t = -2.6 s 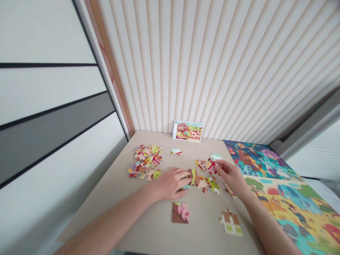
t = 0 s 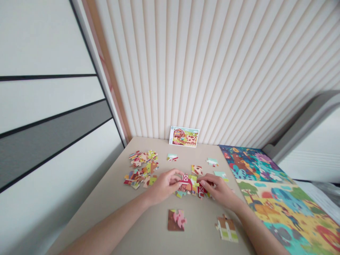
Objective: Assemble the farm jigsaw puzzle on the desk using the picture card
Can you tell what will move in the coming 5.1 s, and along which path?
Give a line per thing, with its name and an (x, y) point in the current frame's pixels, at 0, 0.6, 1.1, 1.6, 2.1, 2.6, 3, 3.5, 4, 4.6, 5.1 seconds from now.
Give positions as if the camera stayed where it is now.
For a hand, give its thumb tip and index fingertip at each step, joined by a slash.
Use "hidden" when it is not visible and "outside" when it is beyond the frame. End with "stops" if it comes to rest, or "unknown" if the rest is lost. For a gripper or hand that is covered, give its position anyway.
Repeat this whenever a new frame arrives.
red barn piece with window and arched doorway: (186, 182) (188, 180) (187, 183) (189, 185) (183, 178) (153, 159) (145, 159) (136, 159) stops
red, purple and brown puzzle piece: hidden hidden hidden hidden hidden hidden hidden (134, 174) (152, 169) (171, 165) (172, 165)
left hand: (185, 184)/(185, 177) (184, 187)/(185, 173) (186, 189)/(187, 181) (186, 188)/(188, 186) (181, 178)/(180, 180) (151, 158)/(152, 153) unknown
right hand: (202, 182)/(197, 183) (200, 183)/(200, 190) (199, 184)/(199, 189) (199, 184)/(199, 190) (204, 179)/(204, 186) (211, 173)/(211, 177) (213, 171)/(212, 176) (214, 171)/(213, 176) (212, 172)/(212, 179) (211, 173)/(211, 180) (209, 174)/(210, 181)

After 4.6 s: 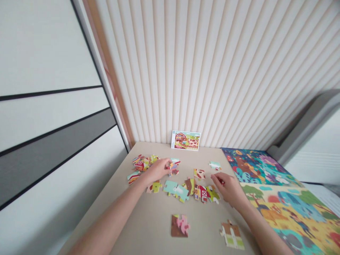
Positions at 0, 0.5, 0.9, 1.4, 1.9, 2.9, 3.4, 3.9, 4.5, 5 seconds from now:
red, purple and brown puzzle piece: (173, 169) (174, 169) (174, 169) (174, 173) (173, 176) (172, 179) stops
red and white striped roof piece: hidden hidden hidden hidden hidden (137, 160) (142, 159) (153, 152) (168, 161) (165, 160)
plain light blue sky piece: (171, 187) (171, 187) (171, 187) (171, 187) (172, 190) (172, 194) stops
left hand: (172, 171)/(173, 165) (173, 175)/(172, 169) (174, 175)/(172, 169) (173, 177)/(173, 170) (173, 181)/(170, 177) (163, 169)/(161, 165) (145, 159)/(140, 158) (155, 156)/(153, 145) (169, 168)/(169, 156) (166, 165)/(168, 157)
right hand: (213, 176)/(214, 184) (212, 178)/(213, 184) (212, 178)/(213, 185) (212, 178)/(214, 185) (212, 178)/(213, 185) (214, 177)/(217, 185) (213, 177)/(215, 184) (214, 177)/(215, 183) (217, 175)/(218, 182) (232, 178)/(232, 180)

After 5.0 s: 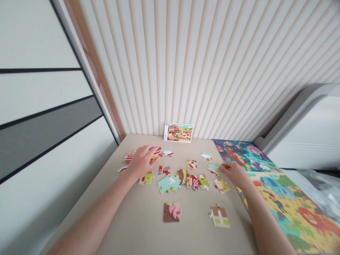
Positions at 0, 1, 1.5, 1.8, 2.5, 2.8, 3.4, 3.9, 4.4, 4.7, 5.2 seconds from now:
red barn piece with white window and yellow-green edge: (194, 182) (194, 182) (194, 182) (194, 182) (191, 172) (173, 160) (170, 157) (167, 158) stops
light blue sky piece with green edge: (214, 169) (214, 167) (190, 154) (186, 154) stops
left hand: (158, 157)/(160, 149) (156, 159)/(156, 153) (156, 159)/(156, 154) (156, 159)/(156, 155) (161, 166)/(170, 160) (162, 165)/(168, 160) (162, 165)/(168, 159) (161, 165)/(167, 158) (162, 165)/(167, 157) (162, 164)/(168, 157) (162, 165)/(167, 161)
right hand: (221, 167)/(221, 169) (216, 171)/(218, 164) (192, 154)/(195, 152) (191, 158)/(192, 157) (191, 181)/(187, 169) (179, 165)/(173, 154) (174, 163)/(173, 159) (171, 165)/(166, 162) (171, 165)/(166, 163) (170, 164)/(166, 161) (171, 164)/(166, 160)

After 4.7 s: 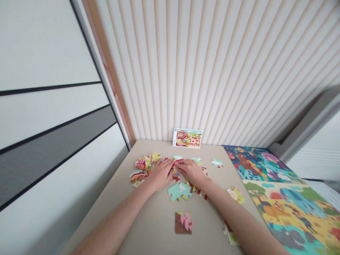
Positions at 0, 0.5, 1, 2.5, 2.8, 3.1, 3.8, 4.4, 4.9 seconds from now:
plain light blue sky piece: (174, 192) (174, 192) (174, 192) (174, 192) (174, 192) (174, 192) (174, 192) (173, 201) (174, 201)
light blue piece with white cloud: (184, 190) (184, 190) (184, 190) (184, 190) (184, 190) (184, 190) (184, 190) (183, 196) (185, 199)
left hand: (172, 170)/(177, 163) (172, 171)/(177, 167) (174, 176)/(176, 175) (174, 169)/(177, 162) (174, 169)/(178, 163) (174, 169)/(177, 163) (172, 175)/(170, 172) (175, 183)/(175, 178) (180, 195)/(179, 188)
right hand: (179, 170)/(176, 167) (181, 170)/(175, 166) (181, 170)/(176, 167) (180, 171)/(179, 164) (181, 170)/(180, 165) (181, 170)/(179, 164) (194, 194)/(187, 183) (188, 207)/(179, 199) (199, 186)/(193, 176)

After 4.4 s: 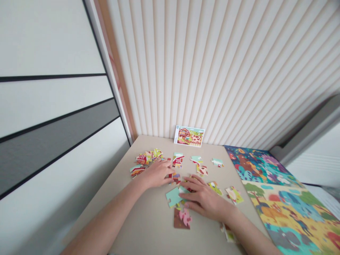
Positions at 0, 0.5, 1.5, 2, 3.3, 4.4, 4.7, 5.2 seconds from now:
left hand: (175, 180)/(175, 175) (180, 191)/(179, 184) (173, 178)/(170, 174) (174, 182)/(175, 174) (175, 176)/(178, 170) (177, 176)/(180, 168) stops
right hand: (188, 203)/(179, 195) (199, 183)/(193, 174) (194, 194)/(190, 195) (194, 193)/(189, 193) stops

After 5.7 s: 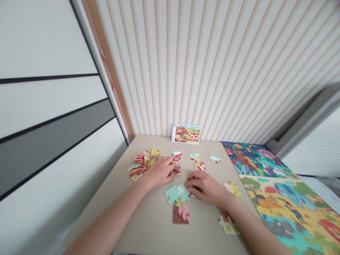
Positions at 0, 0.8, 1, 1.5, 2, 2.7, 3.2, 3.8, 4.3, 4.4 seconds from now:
left hand: (175, 173)/(179, 166) (179, 175)/(177, 167) (178, 175)/(177, 167) (177, 175)/(180, 167) (180, 176)/(179, 168) (177, 174)/(178, 168) (177, 172)/(180, 167) (174, 180)/(179, 170) (141, 206)/(145, 193) (142, 205)/(145, 193)

